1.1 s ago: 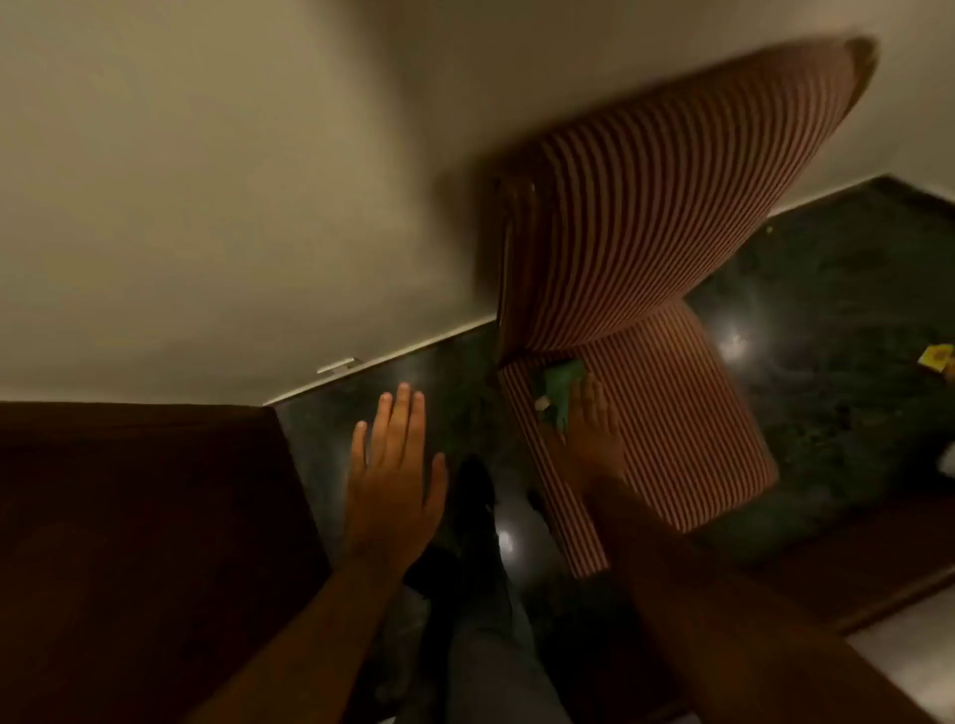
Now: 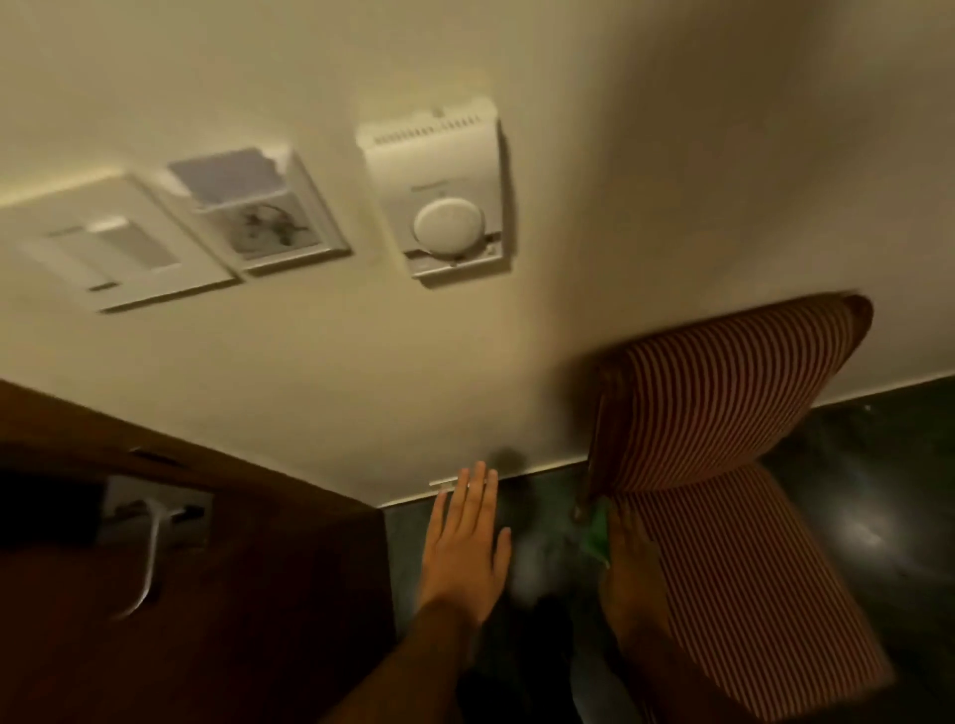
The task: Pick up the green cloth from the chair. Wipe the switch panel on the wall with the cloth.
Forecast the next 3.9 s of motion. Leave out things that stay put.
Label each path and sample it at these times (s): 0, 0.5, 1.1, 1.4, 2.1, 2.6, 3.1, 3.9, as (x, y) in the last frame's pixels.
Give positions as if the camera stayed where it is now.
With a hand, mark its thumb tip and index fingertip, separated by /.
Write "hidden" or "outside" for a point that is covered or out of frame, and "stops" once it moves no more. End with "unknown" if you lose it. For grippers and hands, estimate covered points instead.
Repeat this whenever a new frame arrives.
folded green cloth: (600, 531) (527, 438) (316, 313) (297, 275) (311, 294) (318, 294) (322, 274) (251, 266)
left hand: (504, 526)/(484, 468) (412, 468)/(364, 407) (103, 213)/outside outside outside outside outside outside
right hand: (608, 537)/(624, 489) (553, 486)/(546, 403) (366, 361)/(280, 281) (333, 325)/(235, 255) (328, 323)/(264, 274) (338, 311)/(269, 272) (336, 296)/(280, 240) (256, 287)/(195, 226)

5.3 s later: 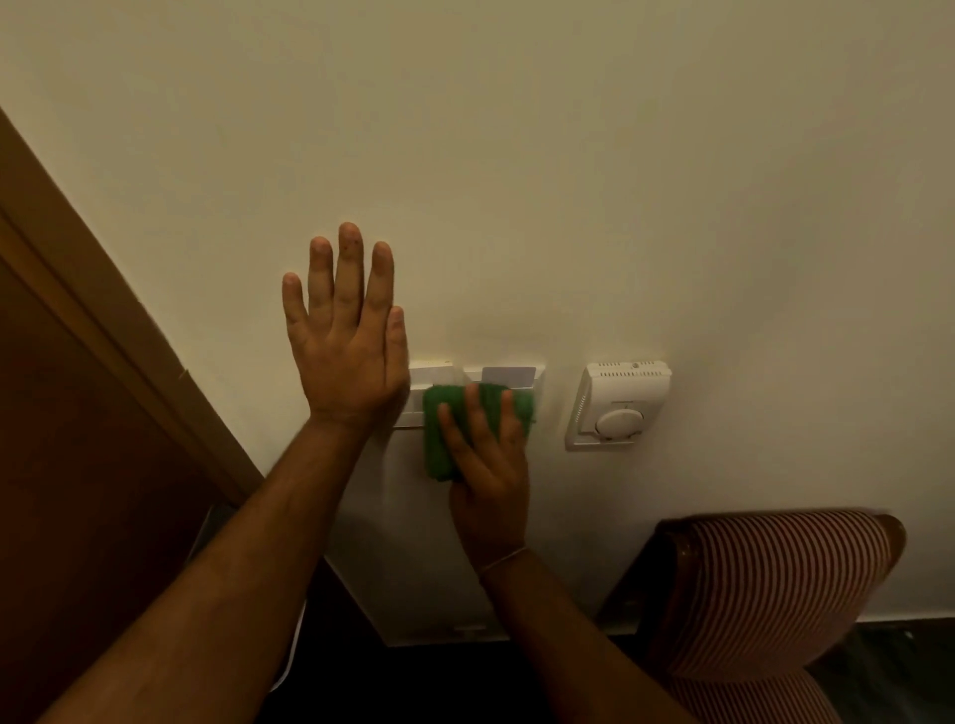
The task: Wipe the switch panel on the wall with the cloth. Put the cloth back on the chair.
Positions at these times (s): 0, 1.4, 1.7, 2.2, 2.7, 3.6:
folded green cloth: (475, 427) (476, 441) (521, 452) (547, 332) (634, 290) (768, 700)
left hand: (386, 305)/(359, 238) (388, 302)/(356, 235) (388, 301)/(354, 235) (377, 307)/(343, 221) (474, 329)/(426, 238) (689, 701)/(679, 635)
right hand: (469, 440)/(462, 399) (475, 452)/(462, 420) (527, 471)/(506, 433) (535, 357)/(535, 295) (650, 337)/(628, 250) outside/(753, 674)

